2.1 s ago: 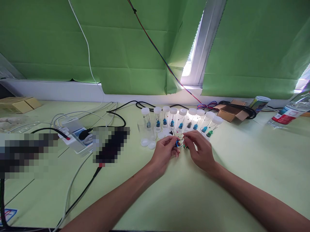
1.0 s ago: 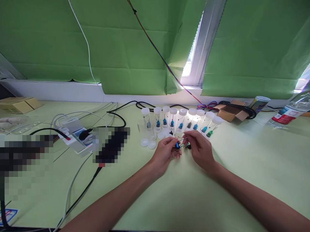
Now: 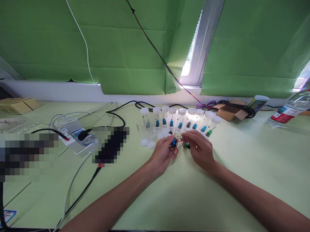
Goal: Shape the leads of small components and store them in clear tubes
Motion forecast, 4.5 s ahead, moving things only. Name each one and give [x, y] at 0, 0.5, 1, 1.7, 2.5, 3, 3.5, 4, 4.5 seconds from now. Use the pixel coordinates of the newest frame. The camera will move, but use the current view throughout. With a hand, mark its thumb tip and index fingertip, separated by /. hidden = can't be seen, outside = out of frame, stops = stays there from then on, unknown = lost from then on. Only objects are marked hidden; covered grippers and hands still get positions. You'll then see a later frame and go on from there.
small blue component with wire leads: [174, 143] [175, 142] [175, 143] [174, 143] [173, 139] [173, 138] stops
left hand: [177, 134]/[176, 141] [178, 135]/[177, 141] [177, 135]/[177, 140] [177, 134]/[177, 141] [180, 135]/[179, 139] [182, 138]/[180, 139] [181, 138]/[179, 139] [178, 136]/[177, 138] [179, 136]/[178, 138]

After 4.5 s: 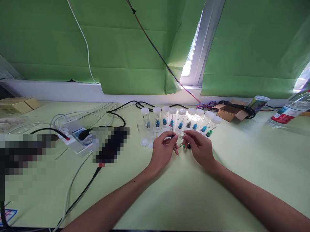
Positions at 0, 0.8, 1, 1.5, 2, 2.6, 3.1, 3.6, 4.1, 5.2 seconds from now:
right hand: [187, 136]/[184, 135] [187, 136]/[186, 141] [187, 136]/[186, 141] [186, 137]/[185, 142] [185, 139]/[181, 136] [185, 139]/[182, 136] [187, 138]/[183, 137] [188, 138]/[185, 139] [189, 137]/[187, 139] [189, 136]/[188, 142]

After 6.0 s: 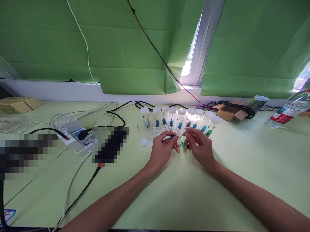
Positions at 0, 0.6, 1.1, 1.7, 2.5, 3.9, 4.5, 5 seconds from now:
right hand: [188, 136]/[186, 131] [187, 136]/[184, 132] [187, 135]/[184, 131] [187, 135]/[183, 134] [186, 135]/[185, 141] [184, 138]/[183, 135] stops

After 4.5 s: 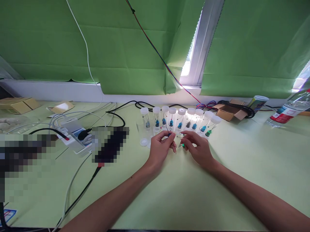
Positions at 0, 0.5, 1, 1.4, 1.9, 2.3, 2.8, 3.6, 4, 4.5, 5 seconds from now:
left hand: [175, 134]/[175, 136] [180, 135]/[177, 137] [181, 137]/[180, 139] [182, 139]/[180, 141] [179, 136]/[178, 138] [178, 135]/[176, 137] [178, 135]/[177, 138] [180, 138]/[180, 140] stops
right hand: [184, 139]/[182, 135] [186, 137]/[183, 136] [187, 135]/[184, 139] [188, 134]/[187, 144] [187, 136]/[184, 135] [185, 137]/[184, 133] [185, 137]/[185, 134] [187, 137]/[186, 135] [186, 137]/[185, 135] [186, 137]/[185, 136] [185, 137]/[186, 142]

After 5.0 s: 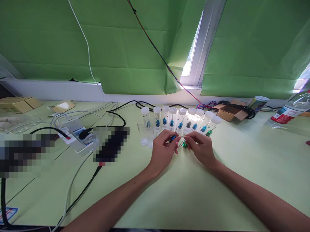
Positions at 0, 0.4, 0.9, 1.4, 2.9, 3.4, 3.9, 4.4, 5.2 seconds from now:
left hand: [181, 137]/[180, 140] [181, 137]/[180, 139] [177, 133]/[175, 136] [177, 134]/[175, 136] [178, 135]/[177, 138] stops
right hand: [186, 137]/[186, 142] [186, 136]/[187, 144] [184, 139]/[183, 135] [185, 138]/[183, 137] [185, 136]/[183, 140] [186, 136]/[184, 140] [188, 136]/[186, 140] [189, 136]/[186, 140] [186, 136]/[186, 143]

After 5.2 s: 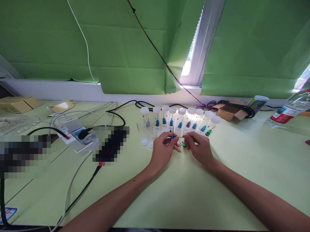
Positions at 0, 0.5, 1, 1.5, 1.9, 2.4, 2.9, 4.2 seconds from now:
right hand: [186, 136]/[185, 142] [185, 136]/[186, 144] [185, 135]/[186, 144] [185, 136]/[187, 144] [186, 134]/[188, 144] [188, 133]/[190, 144] [185, 137]/[185, 134] [187, 136]/[183, 134]

